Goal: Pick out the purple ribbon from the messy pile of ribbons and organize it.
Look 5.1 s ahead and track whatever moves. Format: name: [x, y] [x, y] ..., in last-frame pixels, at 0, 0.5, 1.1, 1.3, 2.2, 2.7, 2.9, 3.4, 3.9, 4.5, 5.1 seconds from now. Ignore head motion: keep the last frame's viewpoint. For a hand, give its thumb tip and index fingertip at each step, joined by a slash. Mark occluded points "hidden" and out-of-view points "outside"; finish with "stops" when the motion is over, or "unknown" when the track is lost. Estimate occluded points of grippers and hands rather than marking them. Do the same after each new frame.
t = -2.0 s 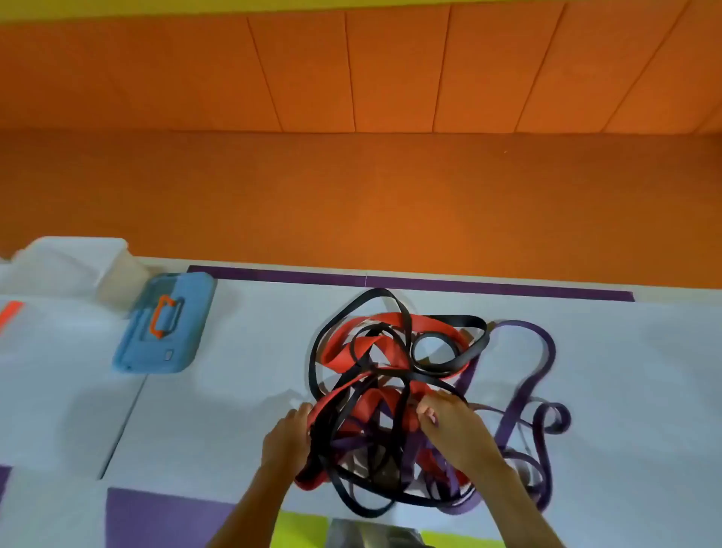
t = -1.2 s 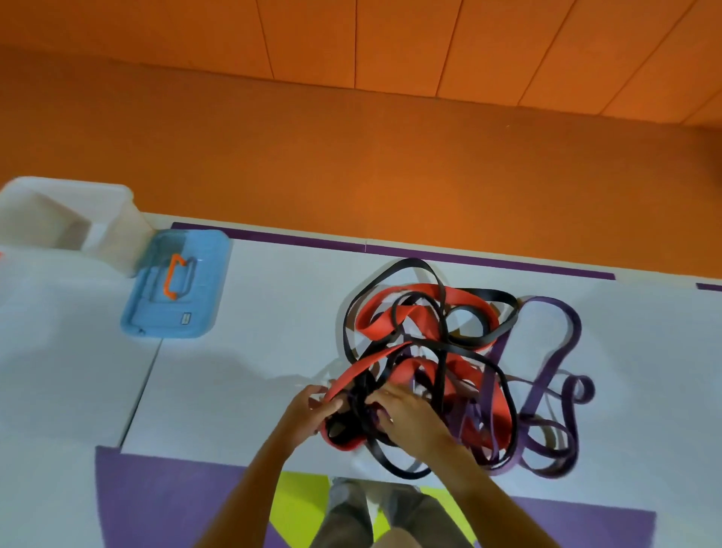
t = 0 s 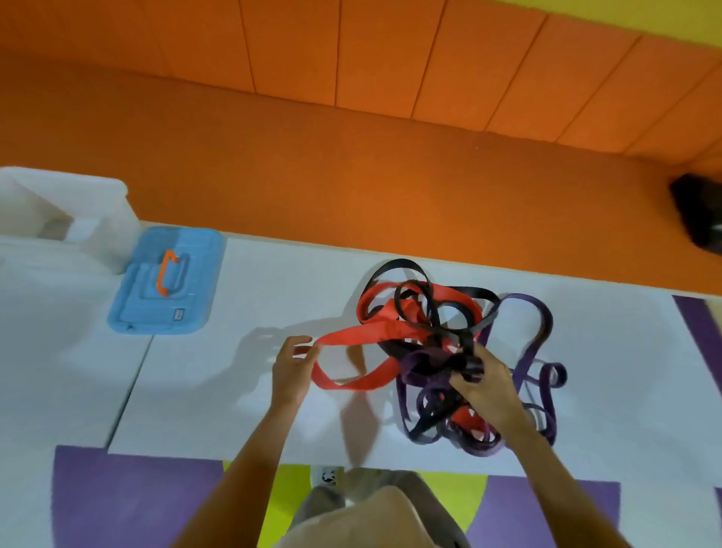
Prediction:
red ribbon: [378, 332] [384, 337] [383, 332] [371, 336] [377, 323] [394, 311] [396, 314] [391, 315] [406, 304] [404, 333] [420, 334]
purple ribbon: [496, 379] [500, 375] [535, 354] [535, 354] [504, 397] [497, 387] [486, 388] [506, 399] stops
thin black ribbon: [446, 395] [458, 388] [440, 380] [439, 379] [452, 380] [447, 409] [459, 405] [449, 385] [459, 376] stops
left hand: [318, 344]/[312, 343] [338, 355]/[328, 341] [353, 326]/[349, 342] [359, 361]/[352, 343] [331, 327]/[352, 315] [341, 311]/[357, 278] [348, 303]/[360, 271] [376, 302]/[377, 301] [422, 299]/[400, 281] [428, 310]/[421, 285] [413, 315]/[428, 290]
right hand: [452, 375]/[454, 355] [467, 366]/[503, 336] [440, 310]/[458, 316] [404, 322]/[406, 322] [400, 368]/[391, 363] [452, 381]/[444, 367] [484, 384]/[477, 368] [452, 350]/[447, 342] [439, 301]/[440, 287] [428, 341]/[427, 324] [494, 345]/[498, 356]

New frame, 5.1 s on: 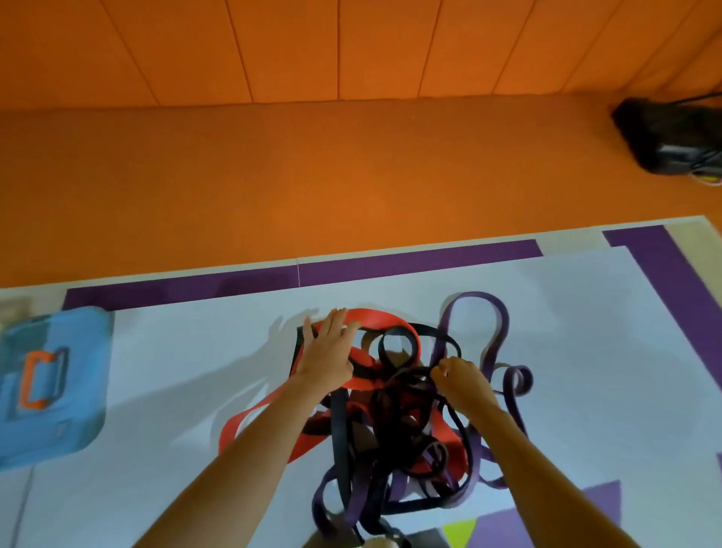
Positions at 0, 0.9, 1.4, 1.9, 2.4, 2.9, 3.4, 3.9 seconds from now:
red ribbon: [359, 379] [360, 379] [341, 380] [341, 380] [348, 381] [351, 371] [317, 401] [335, 381]
wide black ribbon: [378, 379] [383, 371] [400, 337] [397, 299] [370, 340] stops
thin black ribbon: [406, 418] [412, 444] stops
left hand: [347, 357]/[359, 322] [363, 368]/[363, 357] [344, 358]/[350, 343] [327, 279]/[333, 275] [351, 321]/[351, 301] [346, 339]/[337, 319] [326, 434]/[317, 359] [334, 389]/[327, 342]
right hand: [443, 371]/[448, 387] [413, 382]/[421, 370] [476, 368]/[486, 353] [472, 354]/[469, 338] [428, 339]/[423, 322] [417, 359]/[410, 363] [375, 374]/[373, 370] [400, 351]/[398, 344]

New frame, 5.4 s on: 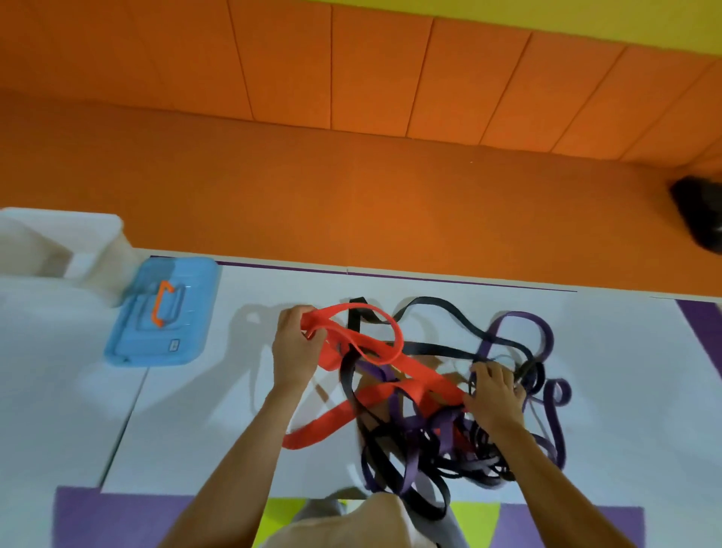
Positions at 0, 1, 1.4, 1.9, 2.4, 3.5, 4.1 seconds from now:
red ribbon: [361, 350] [351, 341] [350, 342] [338, 342] [323, 351] [350, 339] [348, 337]
purple ribbon: [474, 418] [474, 418] [474, 418] [474, 418] [474, 418] [447, 393] [430, 400]
left hand: [323, 327]/[318, 313] [420, 385]/[433, 376] [420, 398]/[427, 384] [413, 366]/[425, 353] [389, 358]/[397, 337] [372, 351]/[382, 348] [340, 373]/[349, 361]
right hand: [464, 392]/[473, 368] [493, 445]/[486, 416] [492, 441]/[474, 408] [494, 431]/[505, 410] [502, 421]/[480, 405] [482, 368]/[472, 357] [477, 375]/[496, 362]

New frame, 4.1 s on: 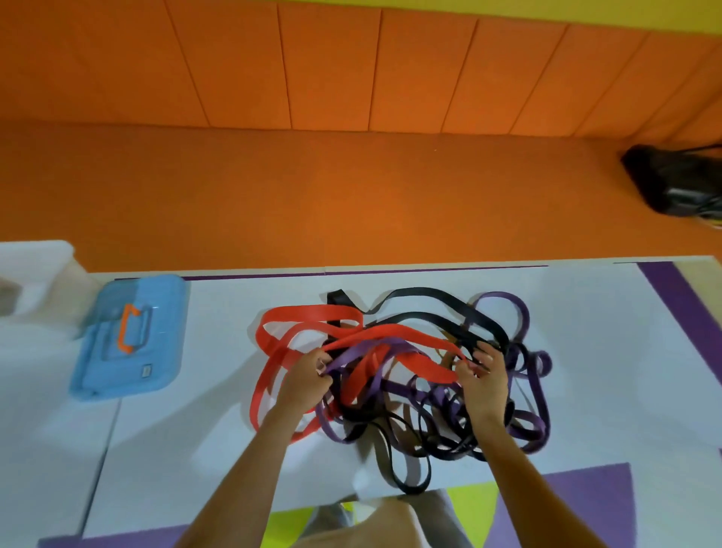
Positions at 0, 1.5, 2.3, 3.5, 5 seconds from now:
red ribbon: [327, 339] [337, 334] [348, 336] [334, 347] [315, 362]
purple ribbon: [417, 390] [428, 375] [450, 365] [438, 388] [430, 383]
wide black ribbon: [395, 319] [395, 319] [395, 319] [395, 319] [369, 352]
thin black ribbon: [440, 427] [440, 427] [440, 427] [440, 427] [455, 417]
left hand: [324, 376]/[332, 363] [376, 362]/[373, 344] [385, 359]/[402, 359] [403, 365]/[402, 374] [356, 440]/[342, 451]
right hand: [459, 359]/[476, 345] [467, 337]/[468, 334] [450, 333]/[459, 327] [471, 382]/[464, 377] [452, 459]/[457, 390]

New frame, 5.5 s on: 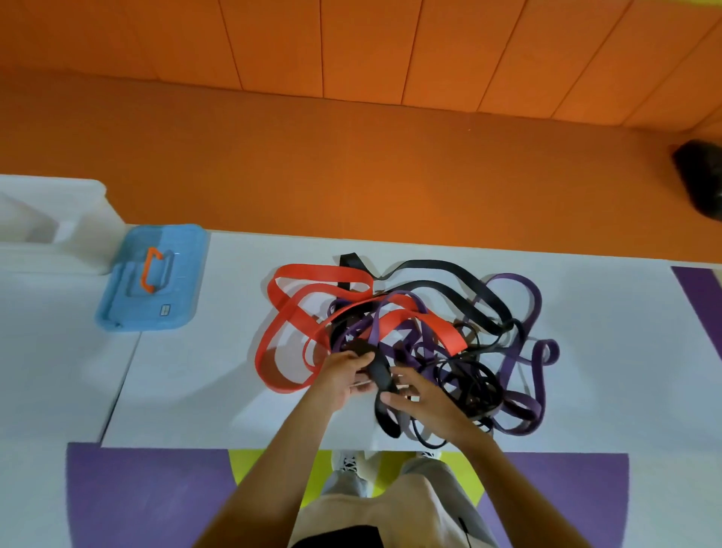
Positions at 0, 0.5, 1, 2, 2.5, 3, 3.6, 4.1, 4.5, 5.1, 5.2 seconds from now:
red ribbon: [322, 322] [322, 322] [322, 322] [322, 322] [322, 322] [322, 322] [322, 322] [352, 336] [367, 355] [352, 305] [355, 300]
purple ribbon: [429, 356] [429, 356] [432, 350] [426, 348] [439, 356] [433, 350] [420, 354] [420, 335] [427, 327] [456, 364] [456, 364]
wide black ribbon: [378, 328] [381, 318] [384, 308] [375, 294] [381, 299] [371, 301] [396, 287] stops
left hand: [375, 359]/[369, 362] [367, 333]/[369, 332] [346, 350]/[334, 341] [371, 348]/[345, 329] [377, 366]/[376, 351] [291, 304]/[284, 304] [385, 337]/[379, 324] [345, 286]/[343, 288] [363, 281]/[363, 268] [441, 374]/[430, 348] [441, 369]/[428, 368]
right hand: [383, 400]/[386, 375] [389, 372]/[396, 374] [410, 345]/[407, 343] [380, 309]/[361, 317] [380, 337]/[376, 339] [421, 327]/[417, 333] [389, 301]/[386, 300] [460, 331]/[457, 321] [494, 339]/[490, 323] [455, 329]/[469, 298] [459, 327]/[477, 296]

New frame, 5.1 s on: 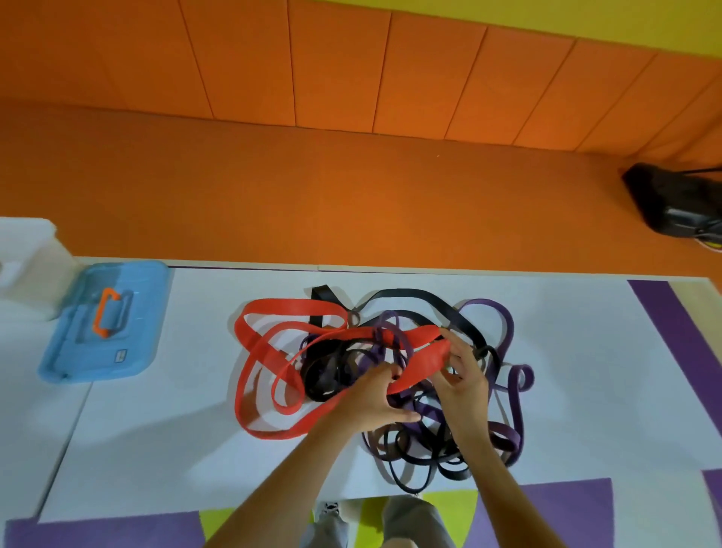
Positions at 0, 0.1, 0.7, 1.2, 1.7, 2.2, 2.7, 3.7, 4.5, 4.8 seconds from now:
red ribbon: [322, 345] [325, 339] [324, 345] [302, 340] [289, 344] [256, 354] [207, 373] stops
purple ribbon: [423, 390] [423, 390] [423, 390] [423, 390] [423, 390] [423, 390] [423, 390] [409, 401] [428, 386] [420, 383]
thin black ribbon: [429, 435] [429, 435] [429, 435] [429, 435] [429, 435] [429, 435] [429, 435] [429, 435] [431, 431] [433, 420]
left hand: [417, 412]/[405, 383] [416, 407]/[404, 405] [331, 352]/[326, 357] [296, 361]/[287, 320] [289, 351]/[288, 320] [246, 342]/[250, 327] [183, 378]/[176, 347] [287, 385]/[291, 358] [346, 370]/[360, 352] [317, 360]/[321, 352]
right hand: [428, 365]/[440, 332] [432, 362]/[448, 330] [401, 347]/[404, 317] [348, 358]/[341, 339] [302, 353]/[299, 356] [275, 368]/[269, 362] [260, 354]/[272, 345] [363, 377]/[361, 367] [426, 412]/[427, 393] [452, 401]/[445, 394]

